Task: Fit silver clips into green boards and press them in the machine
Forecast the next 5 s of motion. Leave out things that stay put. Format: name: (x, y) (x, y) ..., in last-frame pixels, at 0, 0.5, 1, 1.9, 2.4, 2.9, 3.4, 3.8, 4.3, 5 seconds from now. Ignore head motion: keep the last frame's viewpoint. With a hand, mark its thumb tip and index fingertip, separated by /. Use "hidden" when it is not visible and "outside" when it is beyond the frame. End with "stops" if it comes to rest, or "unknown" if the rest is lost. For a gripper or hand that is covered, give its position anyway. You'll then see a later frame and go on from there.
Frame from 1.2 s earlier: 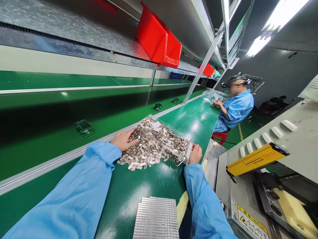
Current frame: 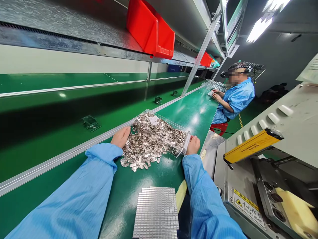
left hand: (130, 129)/(132, 128) (129, 129)/(133, 128) (128, 128)/(132, 127) (113, 122)/(123, 125) (113, 122)/(125, 126) (97, 125)/(109, 139) (88, 123)/(106, 129) (94, 127)/(108, 131) (109, 126)/(119, 129) (133, 166)/(128, 139)

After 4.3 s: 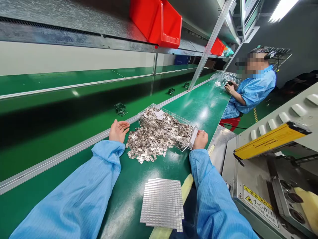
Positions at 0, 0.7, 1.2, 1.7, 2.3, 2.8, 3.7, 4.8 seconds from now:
left hand: (115, 120)/(126, 123) (139, 159)/(134, 133) (142, 164)/(141, 136) unknown

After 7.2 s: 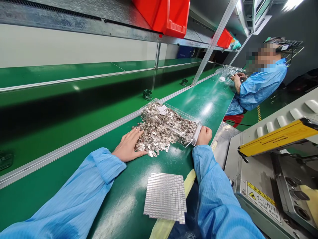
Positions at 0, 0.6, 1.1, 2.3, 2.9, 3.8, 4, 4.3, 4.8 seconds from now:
green circuit board: (5, 161) (5, 161) (5, 161) (5, 161) (12, 142) (75, 193) (78, 192) (82, 197) (159, 193)
left hand: (146, 152)/(144, 131) (147, 154)/(146, 132) (143, 142)/(139, 127) (142, 140)/(139, 126) (30, 135)/(7, 133) (93, 186)/(86, 150) (98, 182)/(96, 154) (108, 180)/(99, 165) (163, 187)/(150, 167)
right hand: (205, 125)/(202, 128) (204, 126)/(203, 128) (204, 127)/(203, 128) (203, 125)/(202, 127) (203, 126)/(203, 127) (204, 142)/(202, 144) (191, 147)/(192, 150) (175, 149)/(174, 150) (169, 152)/(169, 150)

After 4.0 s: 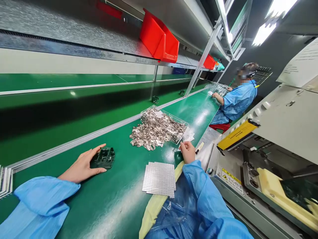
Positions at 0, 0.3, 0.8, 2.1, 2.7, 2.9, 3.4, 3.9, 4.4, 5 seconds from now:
green circuit board: (103, 157) (110, 155) (157, 155) (158, 163) (156, 165) (156, 165) (156, 169) (160, 175) (167, 171) (175, 170)
small silver clip: hidden hidden (163, 145) hidden (157, 170) (157, 171) (157, 174) (160, 180) (160, 173) (168, 174)
left hand: (106, 166)/(105, 145) (116, 162)/(108, 152) (158, 165)/(149, 153) (156, 169)/(155, 158) (156, 168)/(153, 160) (156, 169)/(153, 161) (158, 172)/(153, 163) (161, 179)/(157, 168) (163, 174)/(157, 164) (168, 173)/(165, 164)
right hand: (180, 142)/(182, 146) (168, 144)/(167, 146) (163, 148)/(164, 146) (159, 168)/(159, 169) (158, 167)/(160, 167) (159, 167)/(162, 167) (158, 170)/(164, 172) (161, 177)/(167, 180) (183, 189)/(178, 195) (172, 197)/(167, 207)

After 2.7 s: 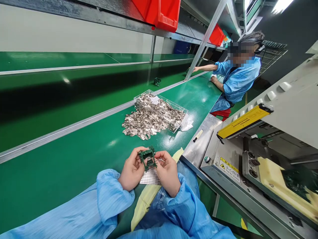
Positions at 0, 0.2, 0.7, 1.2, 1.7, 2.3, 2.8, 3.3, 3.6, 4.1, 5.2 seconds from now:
green circuit board: (148, 158) (148, 158) (148, 161) (150, 165) (149, 157) (157, 160) (155, 159) (155, 157) (157, 158) (159, 159) (158, 161)
small silver clip: (150, 161) (150, 163) (150, 166) (153, 172) (153, 164) (163, 165) (162, 164) hidden hidden hidden hidden
left hand: (149, 159)/(147, 150) (149, 161)/(147, 151) (151, 164)/(147, 154) (154, 172)/(150, 159) (157, 167)/(151, 155) (163, 164)/(159, 154) (163, 164)/(158, 153) (159, 162)/(155, 151) (157, 162)/(156, 151) (156, 163)/(156, 151) (160, 167)/(159, 154)
right hand: (152, 158)/(154, 158) (152, 158)/(156, 159) (151, 162)/(158, 163) (154, 170)/(161, 172) (179, 179)/(173, 183) (167, 187)/(161, 196) (164, 181)/(158, 190) (176, 176)/(171, 180) (166, 164)/(164, 165) (161, 160)/(159, 163) (161, 161)/(166, 159)

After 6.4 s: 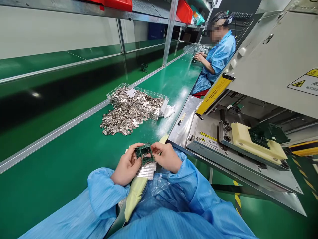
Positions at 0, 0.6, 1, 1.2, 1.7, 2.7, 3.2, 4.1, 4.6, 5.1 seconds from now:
green circuit board: (145, 154) (144, 153) (161, 167) (204, 177) (315, 167) (262, 136) (262, 136) hidden hidden hidden
green circuit board: (266, 135) (266, 135) (266, 135) (266, 135) (271, 134) (192, 158) (193, 155) (62, 125) (75, 107) (75, 107)
left hand: (144, 156)/(144, 146) (144, 155)/(143, 145) (160, 172)/(159, 154) (188, 174)/(188, 149) (289, 142)/(272, 121) (199, 164)/(197, 148) (197, 168)/(199, 149) (64, 125)/(47, 122) (69, 109)/(43, 101) outside
right hand: (147, 156)/(149, 155) (154, 154)/(151, 149) (171, 198)/(167, 154) (243, 221)/(211, 160) outside outside/(306, 173) outside/(302, 193) (164, 127)/(164, 129) (144, 126)/(146, 128) (136, 124)/(137, 125)

